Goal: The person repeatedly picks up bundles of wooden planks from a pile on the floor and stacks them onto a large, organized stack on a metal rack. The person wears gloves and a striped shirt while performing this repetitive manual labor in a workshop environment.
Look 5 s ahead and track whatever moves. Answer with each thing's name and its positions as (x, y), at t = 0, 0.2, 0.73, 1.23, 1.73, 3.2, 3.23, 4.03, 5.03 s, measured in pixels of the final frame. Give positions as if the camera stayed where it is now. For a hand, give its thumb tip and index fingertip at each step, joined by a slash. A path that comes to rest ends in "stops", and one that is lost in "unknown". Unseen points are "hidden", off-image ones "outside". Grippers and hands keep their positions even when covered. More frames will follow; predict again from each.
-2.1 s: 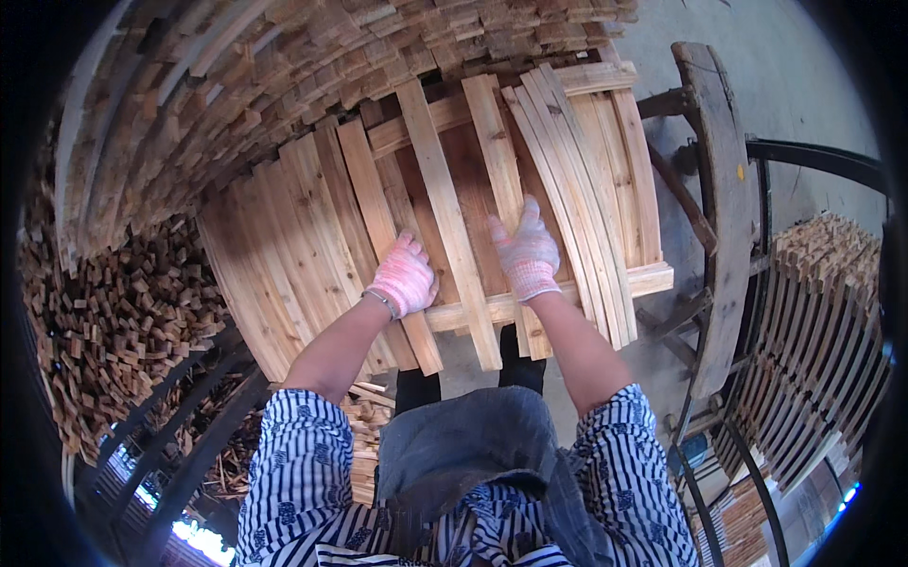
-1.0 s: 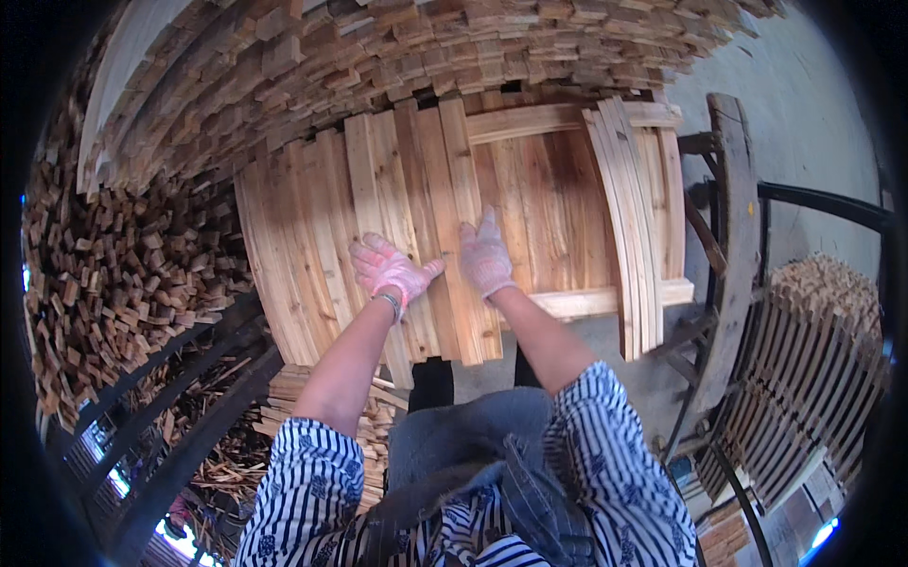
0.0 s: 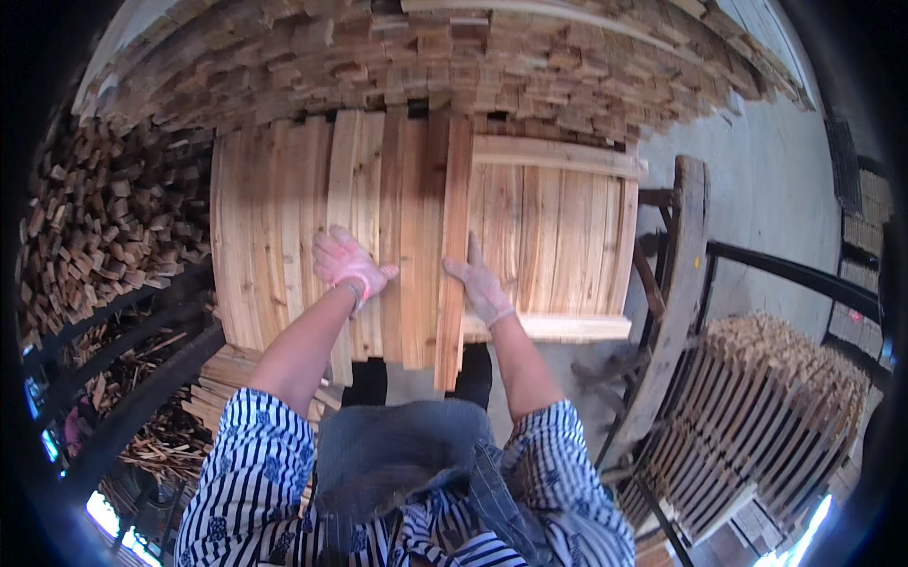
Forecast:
small bundle of wooden planks: (454, 249) (452, 250) (472, 241) (493, 236) (480, 257) stops
bundle of uneven wooden planks: hidden hidden hidden hidden (232, 386) (255, 331) (256, 331) (269, 325) (268, 391)
left hand: (388, 273)/(331, 235) (386, 268)/(329, 232) (387, 271)/(327, 232) (405, 262)/(338, 227) (333, 282)/(321, 265) (294, 363)/(299, 370) (296, 362)/(298, 371) (286, 350)/(307, 354) (311, 387)/(331, 385)
right hand: (444, 266)/(471, 236) (434, 265)/(481, 225) (461, 242)/(504, 221) (483, 226)/(531, 217) (367, 416)/(361, 391) (307, 332)/(312, 340) (307, 334)/(310, 342) (290, 310)/(301, 308) (293, 384)/(314, 372)

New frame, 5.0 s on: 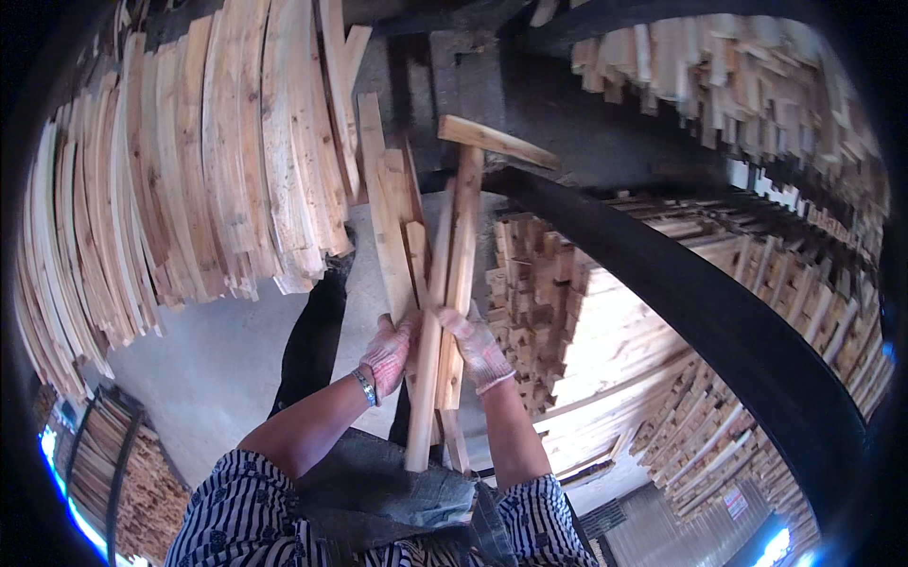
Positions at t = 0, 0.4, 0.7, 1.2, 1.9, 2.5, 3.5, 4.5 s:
bundle of uneven wooden planks: (428, 283) (416, 444) (440, 447) outside (657, 448) (674, 445) (669, 436) (591, 388)
left hand: (417, 317)/(407, 323) (394, 413)/(415, 409) (381, 412)/(399, 385) outside (642, 480)/(663, 457) (659, 491)/(683, 460) (663, 487)/(673, 469) (598, 397)/(596, 361)
right hand: (444, 317)/(439, 311) (433, 469)/(430, 437) (450, 521)/(451, 441) outside (608, 478)/(645, 467) (630, 475)/(661, 473) (616, 471)/(638, 463) (576, 415)/(581, 423)

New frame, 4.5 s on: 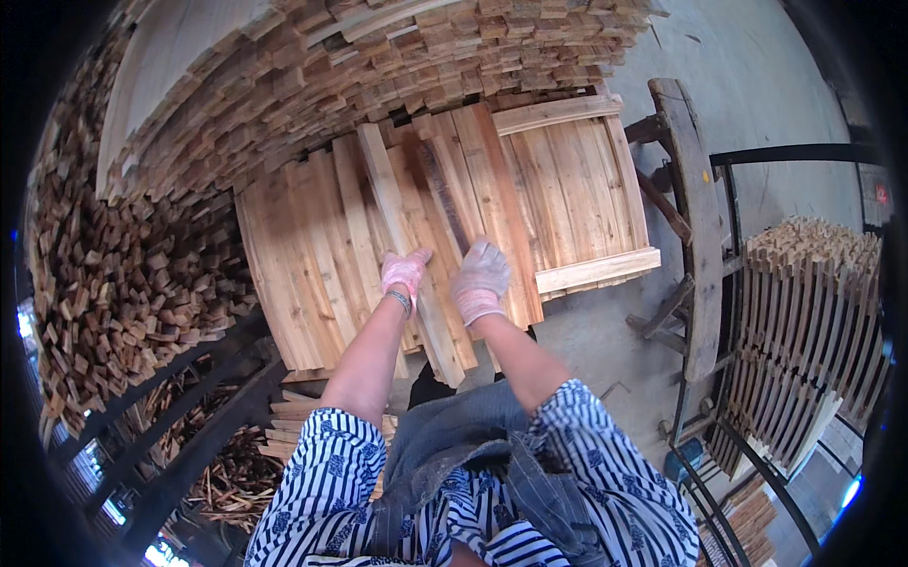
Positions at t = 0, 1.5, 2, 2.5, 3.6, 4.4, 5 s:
bundle of uneven wooden planks: (437, 244) (551, 210) (562, 202) (507, 223) (531, 212) (405, 259) (395, 291)
thin dark strip of wood: hidden hidden hidden (579, 205) (573, 168) (688, 96) (688, 96)
left hand: (430, 249)/(401, 254) (431, 256)/(392, 264) (428, 257)/(389, 265) (427, 256)/(377, 260) (424, 257)/(376, 261) (427, 265)/(408, 259) (396, 292)/(381, 271)
right hand: (463, 266)/(492, 239) (544, 222)/(575, 186) (548, 221)/(574, 201) (492, 218)/(524, 195) (542, 203)/(550, 182) (521, 268)/(520, 240) (412, 299)/(419, 290)

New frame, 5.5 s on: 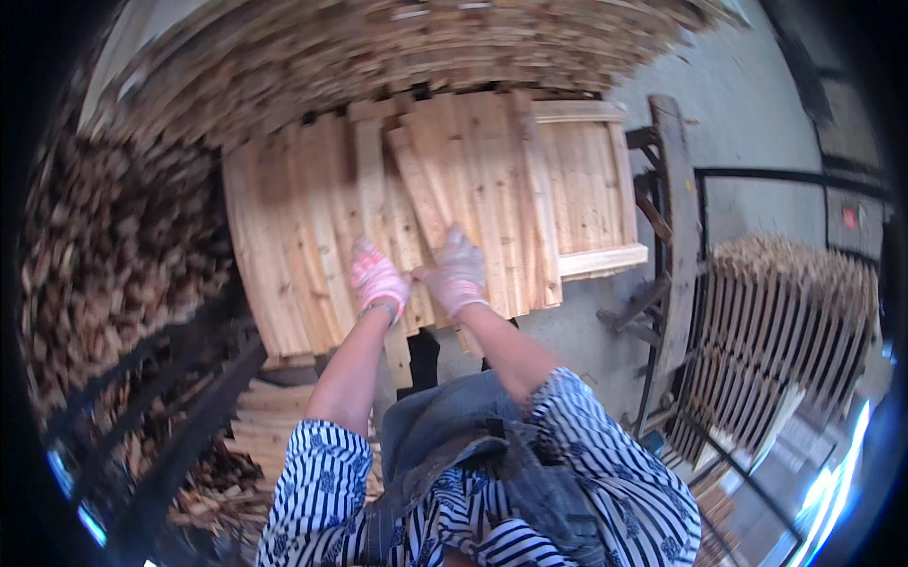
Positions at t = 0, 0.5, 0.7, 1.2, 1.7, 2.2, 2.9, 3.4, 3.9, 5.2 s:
bundle of uneven wooden planks: (418, 238) (547, 192) (535, 187) (547, 190) stops
knotty wooden plank: hidden hidden hidden hidden (267, 364) (267, 364) (283, 306) (284, 415) (273, 431) hidden
left hand: (407, 277)/(358, 243) (385, 282)/(340, 250) (384, 281)/(340, 248) (378, 286)/(354, 258) (408, 270)/(364, 259) (356, 463)/(347, 461) (306, 426)/(302, 448) (311, 428)/(308, 448) (287, 429)/(297, 440) (306, 433)/(311, 447)
right hand: (430, 262)/(458, 229) (543, 216)/(566, 190) (526, 213)/(553, 192) (540, 195)/(570, 184) (504, 260)/(506, 232) (337, 417)/(350, 401) (280, 308)/(286, 308) (346, 438)/(336, 423) (302, 419)/(305, 404) (292, 422)/(299, 401)

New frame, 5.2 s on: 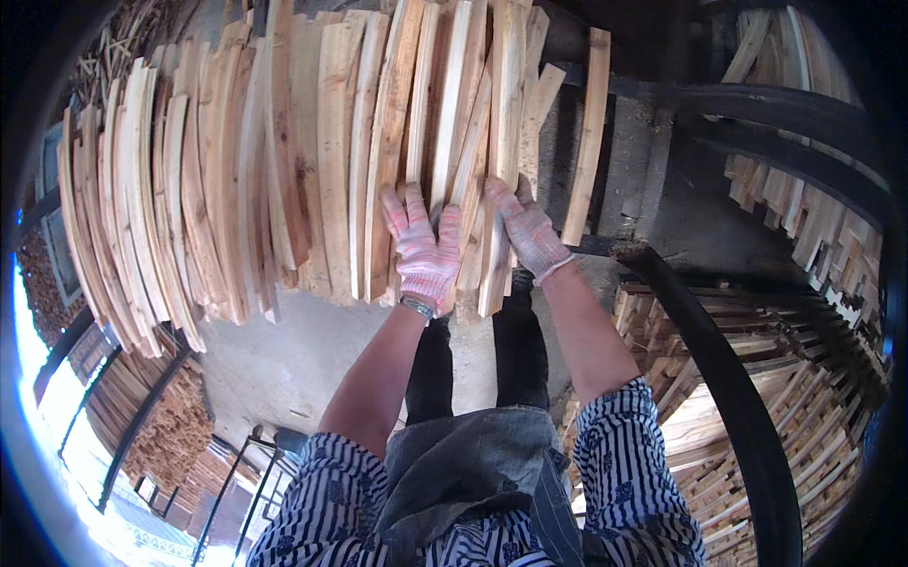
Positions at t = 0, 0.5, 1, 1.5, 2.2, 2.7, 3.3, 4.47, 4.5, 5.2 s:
thick bundle of wooden planks: (461, 149) (488, 154) (472, 291) (453, 414) outside outside (684, 486) (633, 452) stops
left hand: (463, 210)/(406, 183) (520, 200)/(437, 178) (451, 345)/(468, 314) (435, 435)/(445, 404) outside/(548, 557) outside (661, 517)/(676, 497) (636, 451)/(661, 434) stops
right hand: (493, 179)/(507, 178) (534, 167)/(513, 173) (512, 316)/(487, 295) (472, 537)/(512, 431) outside outside (637, 512)/(667, 512) (628, 482)/(626, 488) stops

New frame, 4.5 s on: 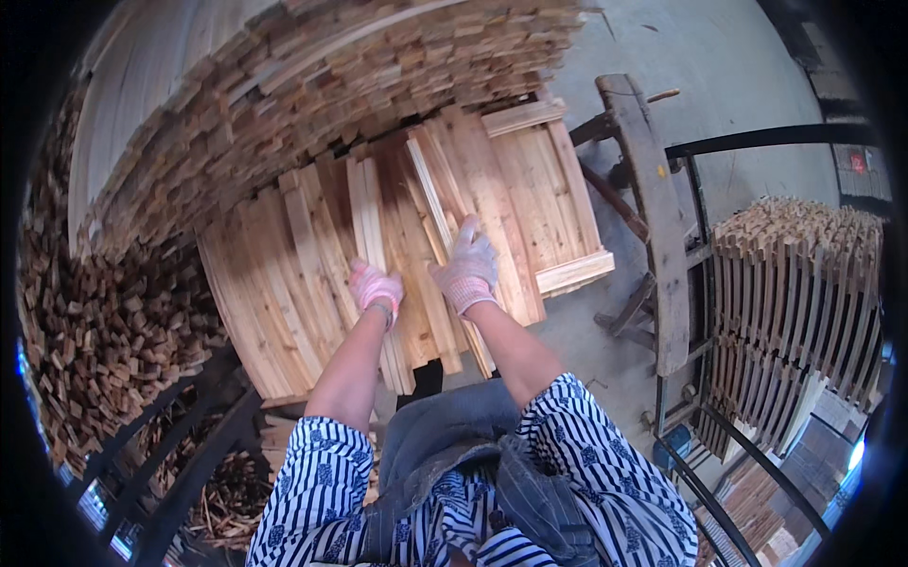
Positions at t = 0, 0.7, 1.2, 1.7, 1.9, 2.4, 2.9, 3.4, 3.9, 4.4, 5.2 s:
thick bundle of wooden planks: (416, 255) (432, 245) (430, 252) (429, 255) (368, 274) (368, 272) (367, 274) (368, 272) (366, 274) (368, 274) (376, 267)
wide wooden plank: hidden hidden hidden (494, 216) (513, 218) (515, 207) (519, 207) (526, 205) (525, 209) (529, 217) (533, 207)
narrow reddish wooden plank: hidden hidden hidden hidden hidden (469, 230) (469, 230) (469, 230) (469, 230) (469, 230) (488, 204)
left hand: (398, 276)/(362, 265) (386, 282)/(350, 271) (386, 283)/(352, 270) (387, 283)/(352, 270) (389, 282)/(352, 271) (386, 287)/(354, 277) (389, 286)/(352, 271) (389, 287)/(353, 276) (387, 288)/(343, 273) (389, 287)/(350, 275) (393, 281)/(358, 269)
right hand: (437, 263)/(482, 214) (475, 233)/(509, 196) (471, 236)/(499, 195) (477, 237)/(511, 190) (505, 227)/(531, 181) (502, 210)/(527, 174) (530, 184)/(546, 176) (512, 202)/(520, 172) (515, 195)/(533, 180) (525, 196)/(537, 187) (487, 236)/(503, 194)

